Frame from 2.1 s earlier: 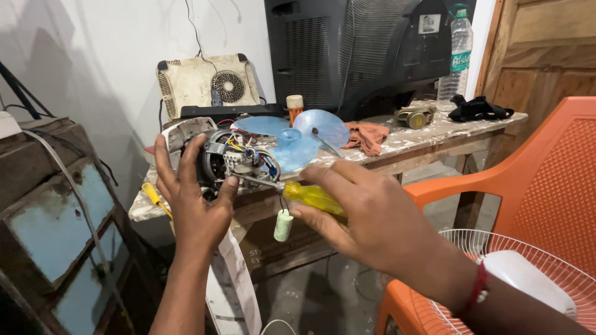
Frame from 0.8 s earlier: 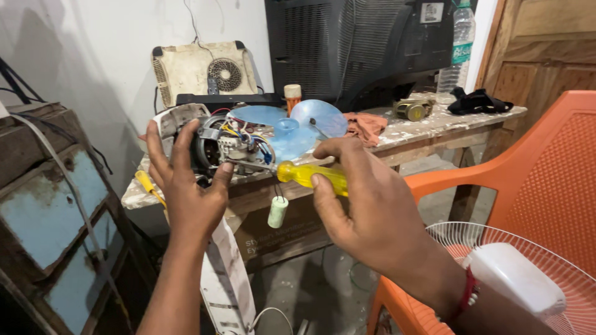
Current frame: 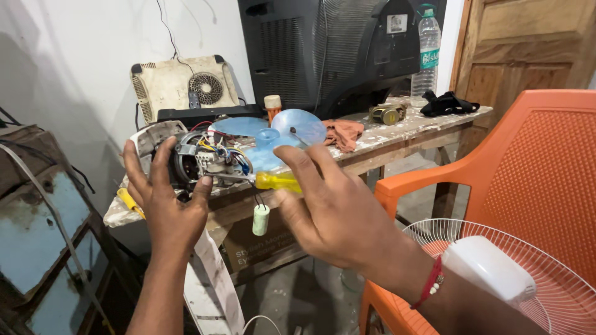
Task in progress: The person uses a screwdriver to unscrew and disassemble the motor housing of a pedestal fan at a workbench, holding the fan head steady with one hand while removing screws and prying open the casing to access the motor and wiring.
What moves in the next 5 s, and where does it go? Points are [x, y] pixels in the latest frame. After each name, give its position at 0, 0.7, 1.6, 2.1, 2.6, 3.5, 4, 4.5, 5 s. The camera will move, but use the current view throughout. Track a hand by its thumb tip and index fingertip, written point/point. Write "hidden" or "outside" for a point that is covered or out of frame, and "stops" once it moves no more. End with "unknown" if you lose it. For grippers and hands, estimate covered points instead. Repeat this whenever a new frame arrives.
yellow-handled screwdriver: [265, 181] [261, 193] [267, 190] [252, 189] [281, 214] [279, 187] [263, 189] [241, 194] [248, 204]
white pedestal fan with exposed motor: [194, 156] [195, 158] [197, 154] [196, 159] [204, 161] [206, 158] [193, 158] [185, 157] [182, 159]
left hand: [210, 182]/[174, 141] [209, 181]/[174, 140] [213, 180]/[178, 138] [213, 179]/[178, 137] [219, 180]/[185, 136] [209, 179]/[180, 136] [199, 183]/[167, 139] [186, 183]/[154, 142] [188, 187]/[164, 147]
right hand: [282, 197]/[282, 157] [279, 224]/[270, 194] [282, 206]/[284, 183] [265, 219]/[258, 201] [265, 241]/[251, 205] [294, 188]/[300, 168] [281, 200]/[289, 171] [260, 206]/[268, 187] [257, 223]/[266, 203]

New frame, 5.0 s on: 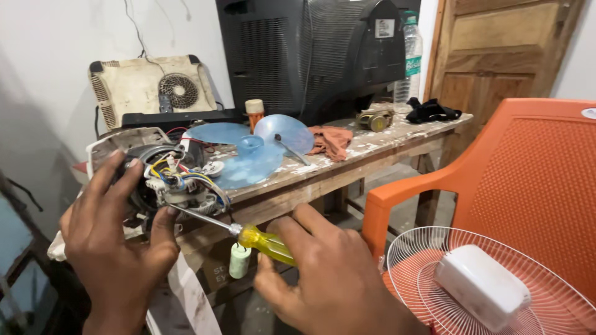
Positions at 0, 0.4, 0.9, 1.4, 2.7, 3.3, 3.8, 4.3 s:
yellow-handled screwdriver: [250, 236] [254, 234] [269, 218] [268, 215] [274, 216] stops
left hand: [168, 213]/[137, 165] [171, 211]/[146, 167] [179, 205]/[151, 170] [180, 203]/[153, 169] [185, 205]/[157, 167] [183, 209]/[170, 207] [180, 214]/[168, 203] [178, 216]/[171, 208]
right hand: [264, 262]/[272, 234] [272, 257]/[279, 229] [284, 243]/[294, 209] [283, 235]/[281, 212] [281, 233]/[288, 211] [278, 240]/[282, 211] [277, 239]/[274, 213] [282, 236]/[296, 216]

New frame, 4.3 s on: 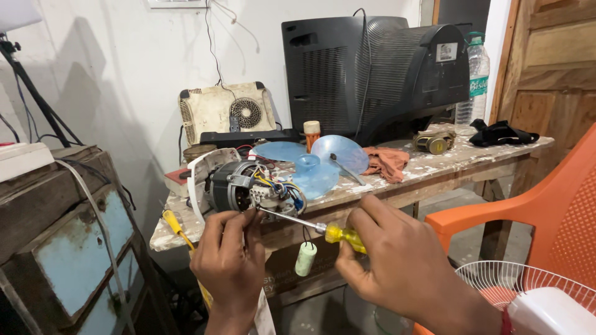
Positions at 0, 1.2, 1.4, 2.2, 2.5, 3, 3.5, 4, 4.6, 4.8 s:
yellow-handled screwdriver: [333, 233] [326, 234] [332, 237] [340, 237] [334, 233] [332, 235] [330, 232] [332, 213] [323, 232] [326, 235]
left hand: [252, 222]/[248, 215] [242, 232]/[247, 204] [258, 226]/[253, 212] [264, 215]/[245, 212] [257, 214]/[245, 204] [254, 214]/[244, 200] [255, 213]/[245, 201] [258, 215]/[245, 207] [246, 215]/[253, 219] [247, 215]/[253, 218]
right hand: [343, 248]/[356, 231] [344, 257]/[340, 230] [349, 265]/[344, 247] [355, 253]/[351, 236] [349, 249]/[345, 233] [347, 255]/[343, 238] [346, 252]/[341, 228] [350, 231]/[347, 205] [343, 257]/[336, 225] [340, 263]/[348, 231]

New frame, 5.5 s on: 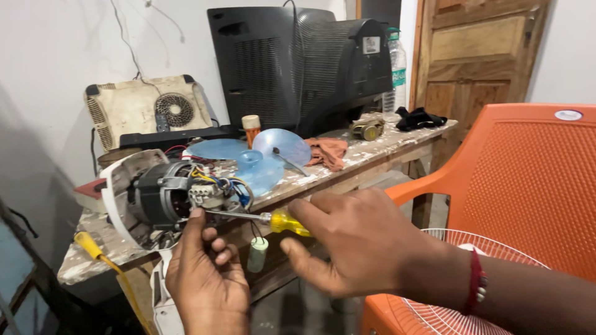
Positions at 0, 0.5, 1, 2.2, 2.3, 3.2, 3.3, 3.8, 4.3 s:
yellow-handled screwdriver: [279, 221] [285, 217] [285, 216] [287, 219] [287, 220] [286, 213] stops
left hand: [195, 216]/[197, 222] [199, 213]/[199, 223] [204, 213]/[204, 222] [204, 212]/[205, 223] [202, 212]/[204, 222] [203, 214]/[206, 220] [202, 214]/[206, 221] [200, 212]/[206, 224] [203, 210]/[209, 215]
right hand: [294, 248]/[300, 216] [305, 240]/[296, 203] [303, 242]/[297, 201] [295, 246]/[299, 203] [301, 244]/[306, 213] [301, 236]/[302, 202] [299, 228]/[306, 203] [298, 234]/[297, 198] [310, 233]/[302, 203]

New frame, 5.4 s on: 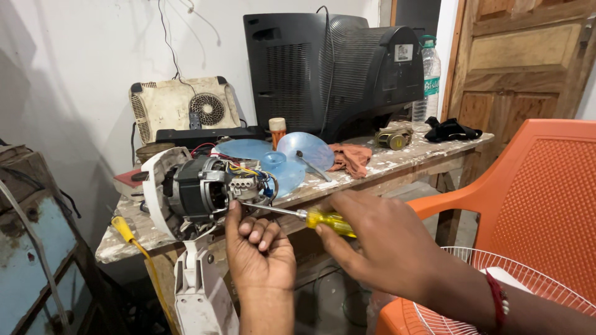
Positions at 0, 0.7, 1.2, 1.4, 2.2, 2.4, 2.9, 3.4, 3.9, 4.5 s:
yellow-handled screwdriver: [315, 219] [306, 194] [280, 176] [282, 167] [275, 148] [277, 147] [277, 140] [273, 153] [248, 206] [232, 215]
white pedestal fan with exposed motor: [204, 187] [203, 186] [201, 186] [200, 183] [215, 194] stops
left hand: [232, 207]/[237, 217] [231, 206]/[239, 208] [243, 196]/[250, 202] [245, 191]/[252, 198] [248, 191]/[254, 188] [246, 192]/[255, 185] [244, 190]/[255, 181] [230, 191]/[255, 180] [199, 204]/[242, 179] [181, 212]/[226, 194]
right hand: [322, 232]/[332, 212] [294, 212]/[306, 180] [280, 193]/[281, 165] [279, 181]/[281, 158] [271, 156]/[271, 130] [273, 155]/[272, 128] [275, 151]/[274, 119] [276, 158]/[277, 139] [279, 175]/[278, 178] [258, 173]/[252, 181]

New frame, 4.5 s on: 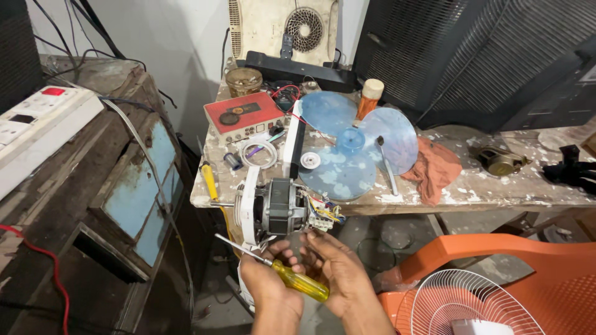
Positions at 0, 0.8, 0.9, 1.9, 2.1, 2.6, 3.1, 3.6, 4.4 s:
yellow-handled screwdriver: [280, 268] [272, 256] [272, 255] hidden hidden [461, 250] [261, 209] [175, 200] [234, 180]
small metal screw: hidden hidden hidden hidden hidden [526, 139] [324, 167] [229, 172] [273, 154]
left hand: [245, 247]/[282, 246] [231, 240]/[276, 239] [231, 237]/[278, 238] unknown
right hand: [314, 237]/[307, 234] [325, 232]/[322, 232] [333, 232]/[331, 231] unknown

